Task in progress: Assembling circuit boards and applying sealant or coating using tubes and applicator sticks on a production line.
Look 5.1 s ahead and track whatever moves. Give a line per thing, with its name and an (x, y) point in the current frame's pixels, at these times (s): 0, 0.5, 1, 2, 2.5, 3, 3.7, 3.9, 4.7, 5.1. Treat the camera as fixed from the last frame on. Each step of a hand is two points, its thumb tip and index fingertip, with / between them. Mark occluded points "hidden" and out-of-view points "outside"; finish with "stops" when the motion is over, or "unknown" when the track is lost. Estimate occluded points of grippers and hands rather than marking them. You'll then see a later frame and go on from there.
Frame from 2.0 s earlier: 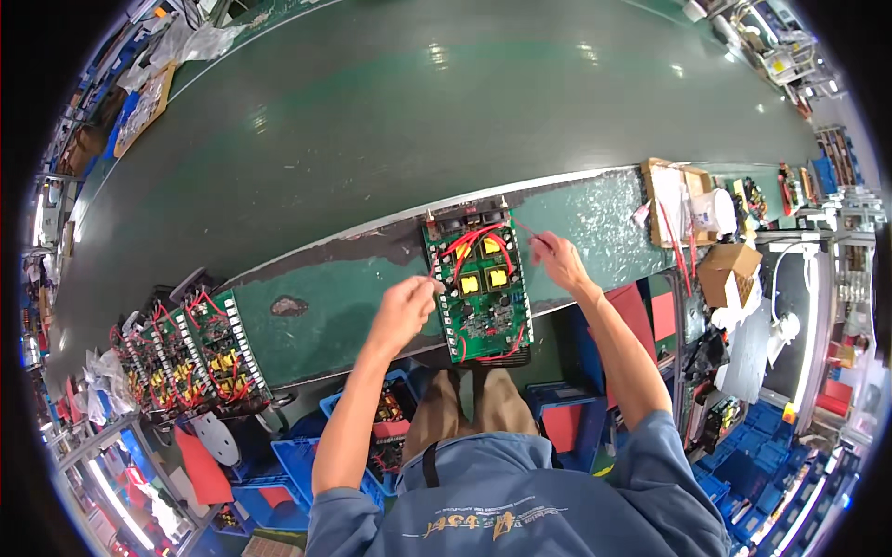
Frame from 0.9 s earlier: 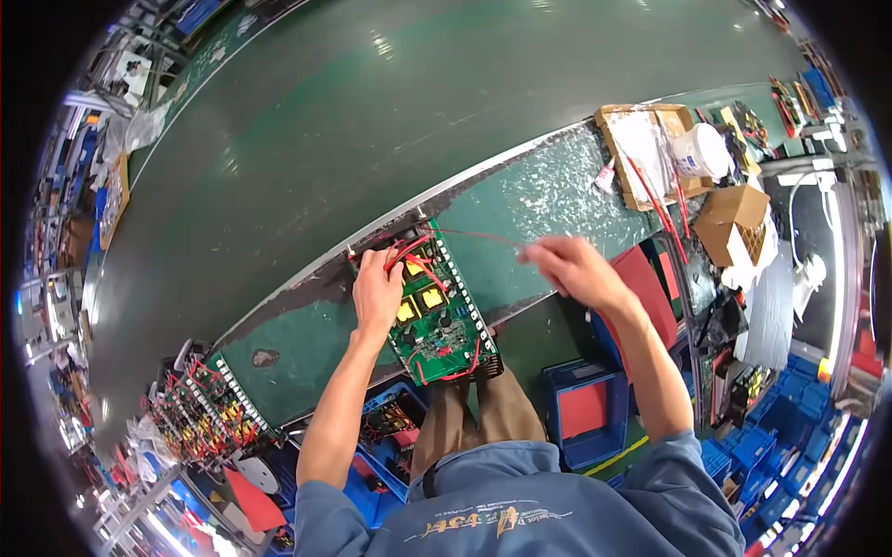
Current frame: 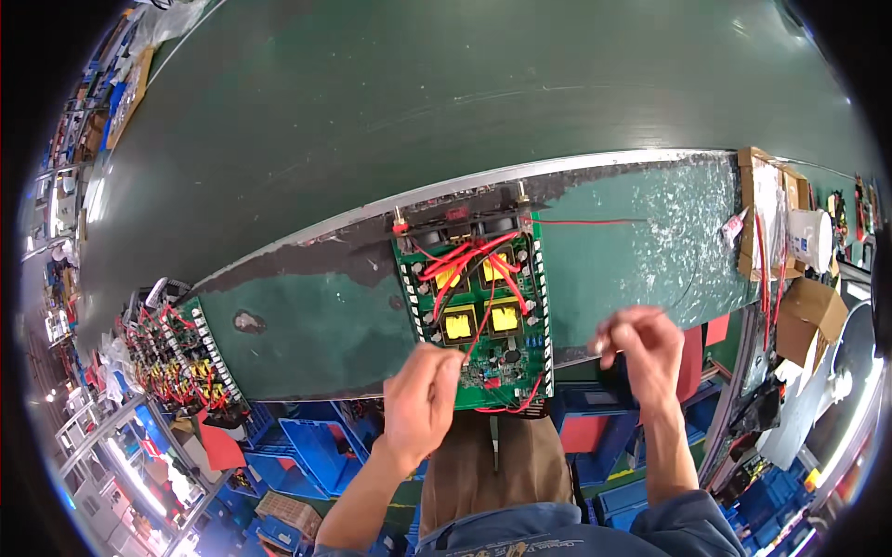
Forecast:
left hand: (452, 362)/(454, 360) (470, 453)/(474, 444) (390, 272)/(407, 274) (444, 322)/(433, 292) (444, 319)/(435, 294) (433, 332)/(440, 302) (437, 341)/(431, 299) (434, 337)/(423, 295) (484, 333)/(475, 316) (495, 322)/(480, 304)
right hand: (613, 325)/(605, 324) (525, 261)/(519, 247) (517, 260)/(507, 245) (531, 287)/(513, 275) (514, 311)/(507, 271) (523, 304)/(521, 281) (522, 319)/(521, 306) (522, 328)/(522, 315) (534, 342)/(529, 333) (567, 295)/(549, 287)

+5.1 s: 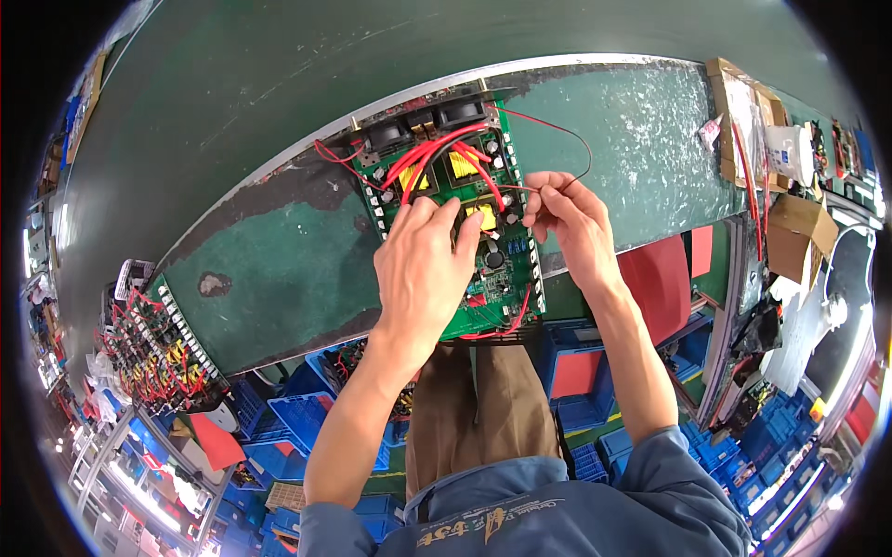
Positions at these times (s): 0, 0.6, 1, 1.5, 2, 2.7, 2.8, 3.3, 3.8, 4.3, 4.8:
left hand: (469, 224)/(450, 206) (503, 357)/(505, 352) (480, 445)/(500, 432) (452, 397)/(445, 364) (443, 311)/(431, 303) (452, 328)/(446, 317) (452, 329)/(445, 317) (444, 312)/(438, 305) (441, 288)/(433, 295) (396, 308)/(403, 309) (372, 336)/(389, 338)
right hand: (547, 188)/(526, 183) (508, 285)/(484, 319) (515, 345)/(500, 349) (491, 397)/(482, 383) (471, 327)/(469, 312) (465, 314)/(465, 297) (466, 313)/(464, 296) (468, 304)/(466, 297) (467, 284)/(461, 273) (460, 283)/(456, 276) (459, 284)/(455, 278)

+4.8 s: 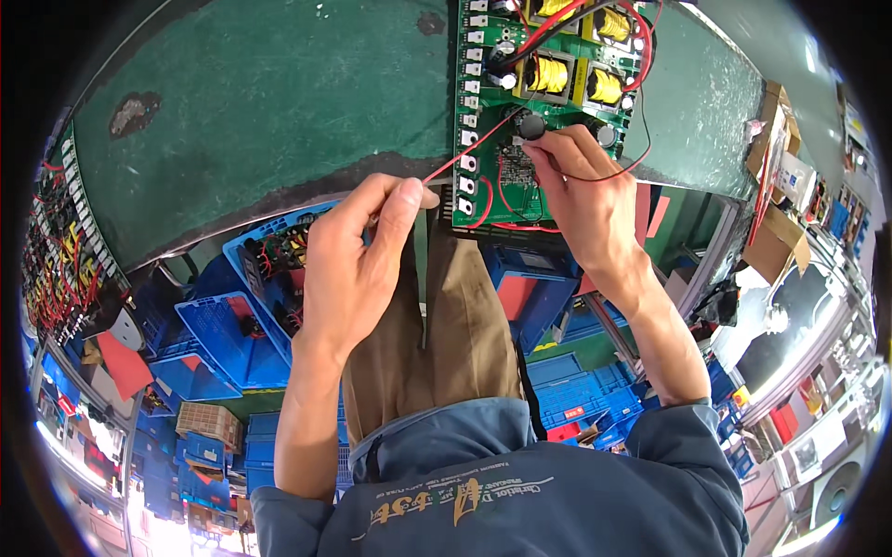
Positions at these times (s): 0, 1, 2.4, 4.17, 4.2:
left hand: (409, 187)/(417, 201) (506, 314)/(501, 281) (389, 95)/(392, 101) (362, 109)/(367, 111) (352, 112)/(357, 114)
right hand: (531, 152)/(533, 142) (541, 304)/(534, 283) (533, 167)/(539, 157) (742, 131)/(742, 135) (737, 123)/(735, 127)

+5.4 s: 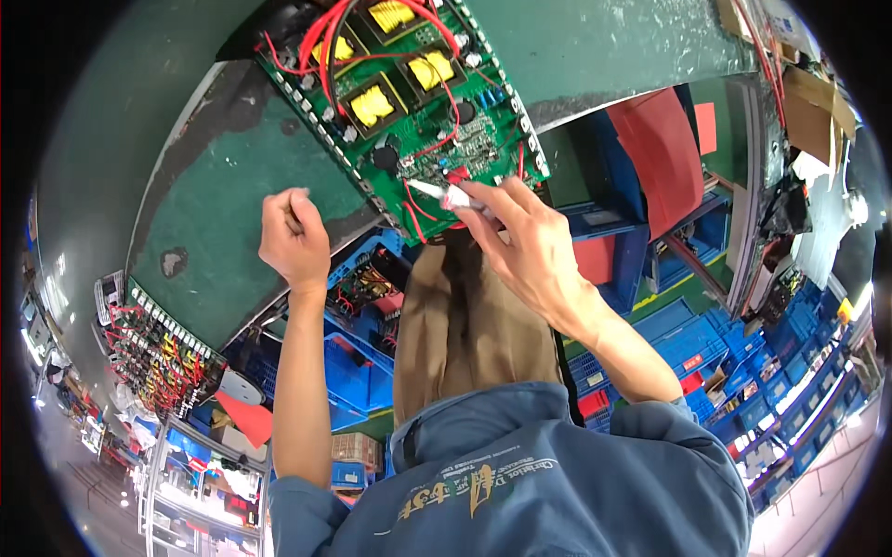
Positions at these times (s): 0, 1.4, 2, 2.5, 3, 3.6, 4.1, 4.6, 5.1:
small white and pink sealant tube: (454, 198) (450, 187) (459, 174) (684, 112) outside outside stops
left hand: (292, 193)/(298, 193) (293, 191)/(298, 190) (298, 193)/(304, 193) (296, 199)/(300, 199) (299, 194)/(303, 195) (401, 243)/(373, 206) (372, 225)/(339, 194) (281, 5)/outside (318, 6)/outside
right hand: (463, 217)/(465, 190) (453, 201)/(459, 178) (456, 184)/(467, 166) (671, 125)/(662, 110) outside (550, 180)/(541, 169) (539, 178)/(530, 166) (533, 196)/(526, 173) (526, 207)/(499, 187)

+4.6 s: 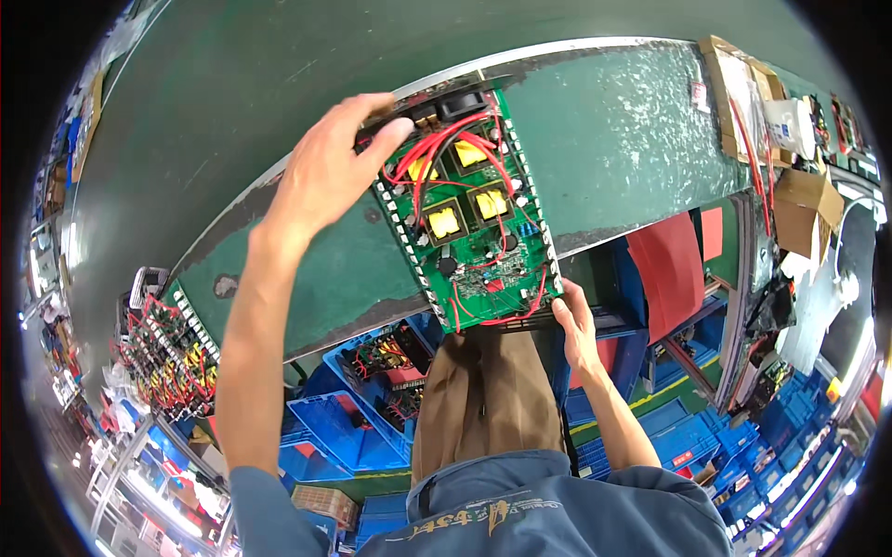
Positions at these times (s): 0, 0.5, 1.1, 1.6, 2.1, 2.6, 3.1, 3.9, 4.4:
green circuit board assembly with wires and black end panels: (464, 209) (460, 210) (460, 209) (461, 215) (466, 220) (459, 217) (463, 263) (530, 161) hidden
left hand: (398, 125)/(384, 101) (419, 128)/(414, 83) (488, 169)/(456, 128) (505, 173)/(467, 136) (496, 174)/(466, 136) (410, 128)/(411, 93) (355, 205)/(354, 192) (497, 252)/(417, 88) unknown
right hand: (548, 305)/(545, 285) (541, 313)/(522, 293) (528, 316)/(521, 314) (531, 314)/(523, 316) (529, 341)/(529, 329) (495, 342)/(521, 290) (576, 334)/(554, 320) (642, 212)/(627, 197) (755, 208)/(750, 201)

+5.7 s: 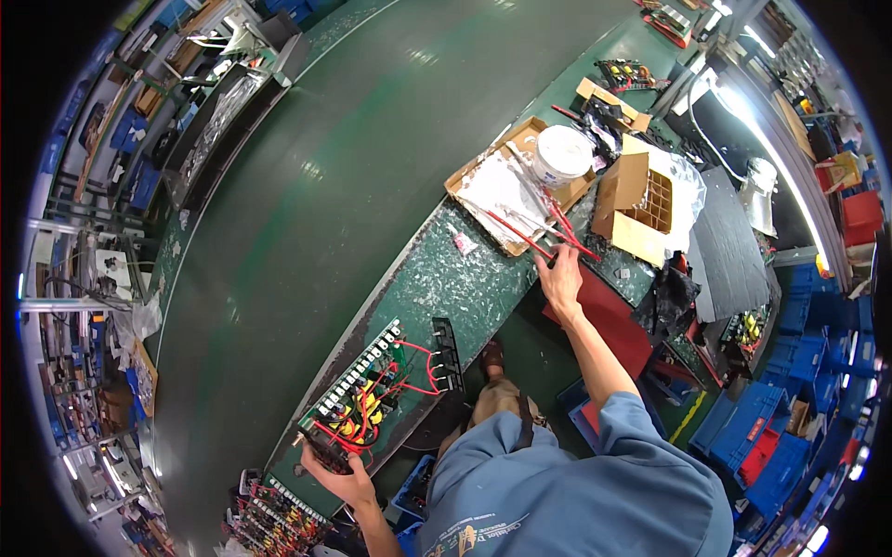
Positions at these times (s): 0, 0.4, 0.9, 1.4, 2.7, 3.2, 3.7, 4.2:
red-handled applicator brush: (520, 235) (505, 210) (543, 235) (551, 229) (465, 318) (458, 324) (450, 324) (453, 331)
left hand: (344, 456)/(303, 438) (345, 460)/(304, 443) (353, 464)/(309, 450) (355, 468)/(312, 452) (335, 464)/(301, 449) stops
right hand: (536, 257)/(553, 245) (510, 222)/(514, 208) (538, 244)/(540, 234) (564, 231)/(562, 230) (501, 307)/(492, 306) (490, 310)/(483, 311) (482, 313)/(473, 312) (488, 318)/(480, 318)

